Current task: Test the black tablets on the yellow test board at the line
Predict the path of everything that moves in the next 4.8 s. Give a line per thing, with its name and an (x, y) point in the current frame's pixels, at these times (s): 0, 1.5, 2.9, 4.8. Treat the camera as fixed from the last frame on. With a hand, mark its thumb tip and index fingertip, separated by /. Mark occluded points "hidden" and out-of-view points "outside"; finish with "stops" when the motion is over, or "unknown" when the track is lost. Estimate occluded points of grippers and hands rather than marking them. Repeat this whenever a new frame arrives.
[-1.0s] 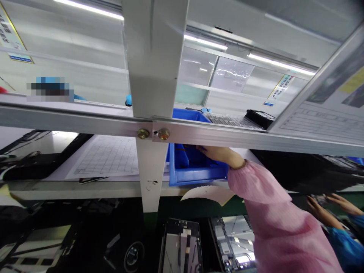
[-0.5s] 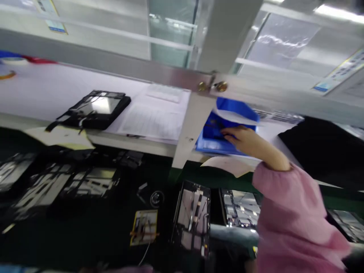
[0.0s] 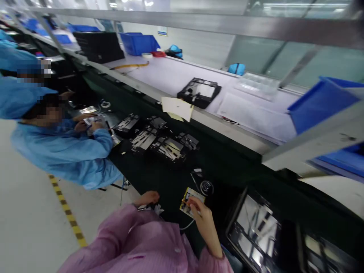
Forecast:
black tablet with exposed silver back: (169, 149) (157, 190) (154, 184) (163, 147)
left hand: (141, 175)/(150, 175) (140, 185)/(142, 177) (144, 188)/(147, 176) (153, 176)/(153, 167)

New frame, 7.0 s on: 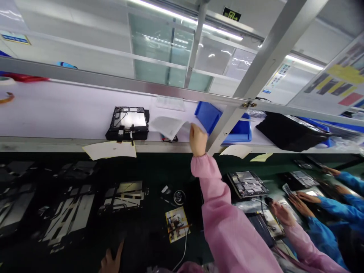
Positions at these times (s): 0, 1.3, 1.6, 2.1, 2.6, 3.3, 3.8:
white printed paper form: (169, 126) (188, 115) (175, 130) (178, 134) (178, 134) (178, 134) hidden
small phone frame with blue strips: hidden (168, 131) (164, 134) (179, 139) (175, 135) (174, 143) hidden
orange flex cable: hidden hidden hidden hidden hidden (202, 211) (170, 255)
right hand: (193, 129)/(189, 125) (199, 132)/(196, 124) (193, 142)/(188, 136) (234, 151)/(226, 144) (247, 129)/(240, 128) (210, 211)/(204, 215) (182, 258)/(180, 255)

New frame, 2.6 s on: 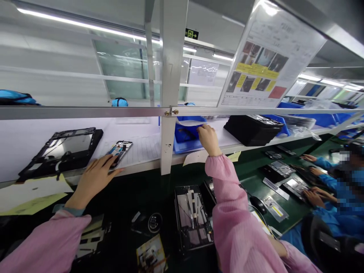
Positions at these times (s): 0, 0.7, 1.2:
small phone frame with blue strips: (118, 153) (103, 165) hidden
orange flex cable: hidden (143, 248) outside
left hand: (121, 168)/(117, 156) (143, 239)/(150, 235) outside
right hand: (200, 133)/(196, 133) (152, 245)/(147, 252) outside

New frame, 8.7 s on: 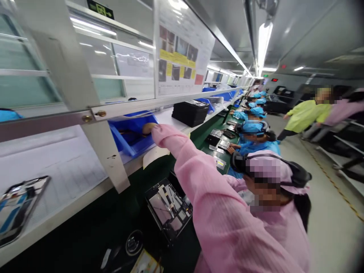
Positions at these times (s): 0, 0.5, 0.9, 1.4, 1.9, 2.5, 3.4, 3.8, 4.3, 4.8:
orange flex cable: hidden hidden (153, 130) outside outside outside outside (147, 240) outside outside

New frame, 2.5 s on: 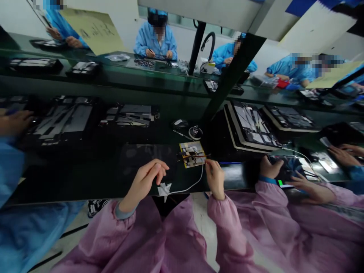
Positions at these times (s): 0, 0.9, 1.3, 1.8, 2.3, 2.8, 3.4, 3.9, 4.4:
orange flex cable: (195, 157) (187, 155) (221, 135) (189, 158) (192, 169) (184, 156) (184, 159) (163, 158) (164, 158)
left hand: (160, 163)/(166, 169) (182, 154)/(182, 156) (181, 151)/(184, 158) (189, 155)/(191, 166) (193, 171)/(195, 172) (183, 156)/(183, 161) (184, 156)/(182, 159) (182, 157)/(182, 160) (181, 158)/(182, 159)
right hand: (205, 164)/(202, 162) (191, 156)/(188, 156) (219, 137)/(218, 137) (196, 157)/(192, 154) (200, 168)/(199, 171) (196, 159)/(191, 156) (190, 163)/(187, 161) (189, 163)/(185, 158) (189, 164)/(185, 157)

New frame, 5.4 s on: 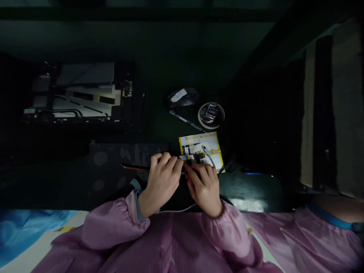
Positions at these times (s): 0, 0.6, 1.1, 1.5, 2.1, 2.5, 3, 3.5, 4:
orange flex cable: (148, 168) (174, 168) (178, 166) stops
left hand: (178, 166)/(179, 168) (173, 164)/(177, 163) (179, 160)/(183, 157) (175, 165)/(176, 162) stops
right hand: (190, 174)/(184, 164) (188, 174)/(184, 165) (189, 177)/(184, 168) (192, 168)/(187, 160) (192, 164)/(187, 158) stops

